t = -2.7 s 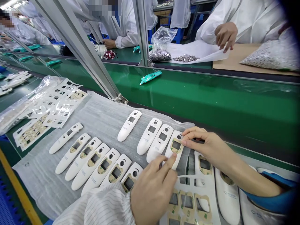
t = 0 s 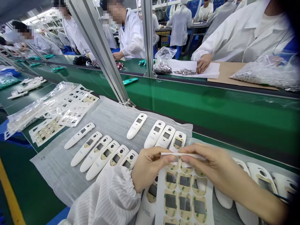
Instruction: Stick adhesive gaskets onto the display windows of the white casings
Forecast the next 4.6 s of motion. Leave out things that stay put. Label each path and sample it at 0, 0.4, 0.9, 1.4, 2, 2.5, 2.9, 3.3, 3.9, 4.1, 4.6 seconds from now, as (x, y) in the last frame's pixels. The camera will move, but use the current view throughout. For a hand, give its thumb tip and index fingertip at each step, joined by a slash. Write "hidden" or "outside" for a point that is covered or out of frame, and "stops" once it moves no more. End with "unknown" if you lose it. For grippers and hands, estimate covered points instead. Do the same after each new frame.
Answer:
sheet of adhesive gaskets: (185, 194) (180, 193) (178, 194) (172, 190) (179, 179) (180, 179) (180, 179) (181, 180) stops
tan adhesive gasket: hidden (182, 160) hidden hidden (166, 135) stops
left hand: (175, 157)/(177, 158) (172, 153)/(175, 158) (172, 149)/(172, 158) (167, 157)/(169, 164) (161, 157)/(164, 162) (160, 158)/(163, 163) (161, 157)/(164, 162) (160, 157)/(164, 160) (162, 157)/(165, 159) (161, 157)/(165, 159) (164, 160)/(167, 161)
right hand: (184, 159)/(180, 156) (178, 156)/(176, 154) (178, 160)/(170, 158) unknown

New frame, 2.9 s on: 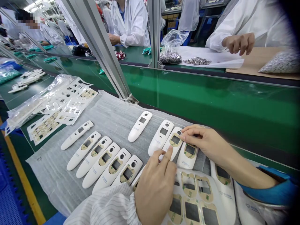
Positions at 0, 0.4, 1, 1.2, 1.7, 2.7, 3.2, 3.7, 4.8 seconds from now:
left hand: (169, 168)/(172, 174) (167, 168)/(172, 171) (170, 168)/(174, 169) (169, 168)/(174, 170) (173, 172)/(175, 171) (174, 173)/(176, 166) (173, 172)/(175, 165) (173, 173)/(176, 166) (172, 173)/(174, 170)
right hand: (178, 135)/(183, 141) (179, 136)/(181, 141) (180, 135)/(182, 141) (179, 135)/(181, 141) (180, 140)/(181, 146) (180, 137)/(184, 141) (181, 136)/(184, 141) (188, 139)/(183, 137) (180, 146)/(173, 146)

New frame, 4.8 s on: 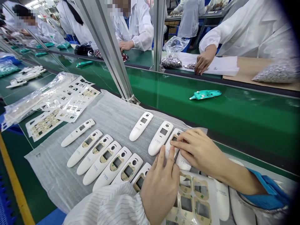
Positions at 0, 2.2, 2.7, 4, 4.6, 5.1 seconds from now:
sheet of adhesive gaskets: (192, 201) (171, 197) (177, 175) (177, 175) (178, 176) (176, 184)
left hand: (171, 170)/(173, 168) (165, 154)/(169, 160) (162, 156)/(162, 159) (163, 156)/(163, 159) (162, 157)/(163, 156) (158, 156)/(162, 157)
right hand: (179, 146)/(172, 145) (191, 168)/(186, 172) (168, 126)/(170, 131) (167, 127)/(169, 132) (169, 126)/(170, 132) (174, 133)/(164, 128)

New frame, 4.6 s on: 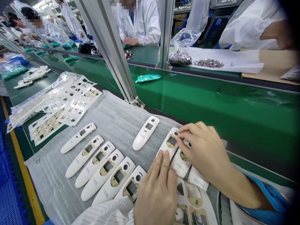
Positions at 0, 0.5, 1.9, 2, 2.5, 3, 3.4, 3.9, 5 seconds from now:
sheet of adhesive gaskets: (193, 205) (191, 214) outside (168, 224) outside outside outside outside outside
left hand: (172, 176)/(173, 173) (167, 174)/(171, 174) (177, 183)/(179, 182) (175, 179)/(177, 180) (172, 173)/(173, 182) (169, 167)/(169, 178) (174, 179)/(176, 182) (173, 179)/(181, 180) (176, 181)/(167, 195)
right hand: (180, 135)/(180, 142) (185, 145)/(173, 137) (181, 186)/(184, 182) (181, 184)/(179, 173) (183, 173)/(180, 176) (182, 182)/(176, 175) (176, 175)/(180, 179) (183, 176)/(179, 176) (186, 199)/(174, 196)

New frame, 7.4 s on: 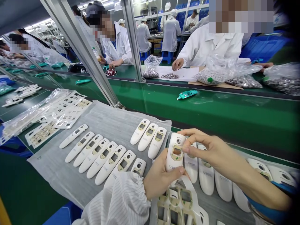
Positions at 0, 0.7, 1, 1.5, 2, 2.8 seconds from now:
sheet of adhesive gaskets: (178, 206) (178, 208) (178, 208) (178, 208) (179, 206) (125, 196)
white plastic casing: (175, 156) (176, 156) (175, 156) (176, 156) (173, 156) (123, 147)
tan adhesive gasket: (177, 153) (177, 153) (177, 153) (177, 152) (173, 152) (135, 134)
left hand: (187, 168)/(181, 157) (187, 168)/(181, 158) (188, 169)/(180, 158) (187, 168)/(180, 157) (183, 166)/(180, 157) (125, 173)/(128, 158)
right hand: (183, 145)/(186, 154) (183, 147)/(186, 154) (183, 147)/(185, 153) (183, 145)/(184, 152) (182, 146)/(181, 150) unknown

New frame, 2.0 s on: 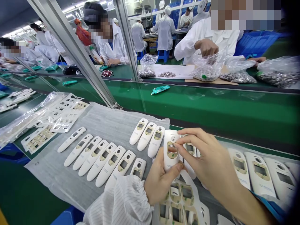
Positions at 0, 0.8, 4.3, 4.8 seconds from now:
sheet of adhesive gaskets: (179, 203) (125, 196) hidden hidden
white plastic casing: (172, 154) (132, 143) (129, 130) (129, 130)
tan adhesive gasket: (172, 150) (136, 133) (130, 125) (130, 125)
left hand: (182, 163)/(178, 155) (124, 173)/(127, 159) unknown

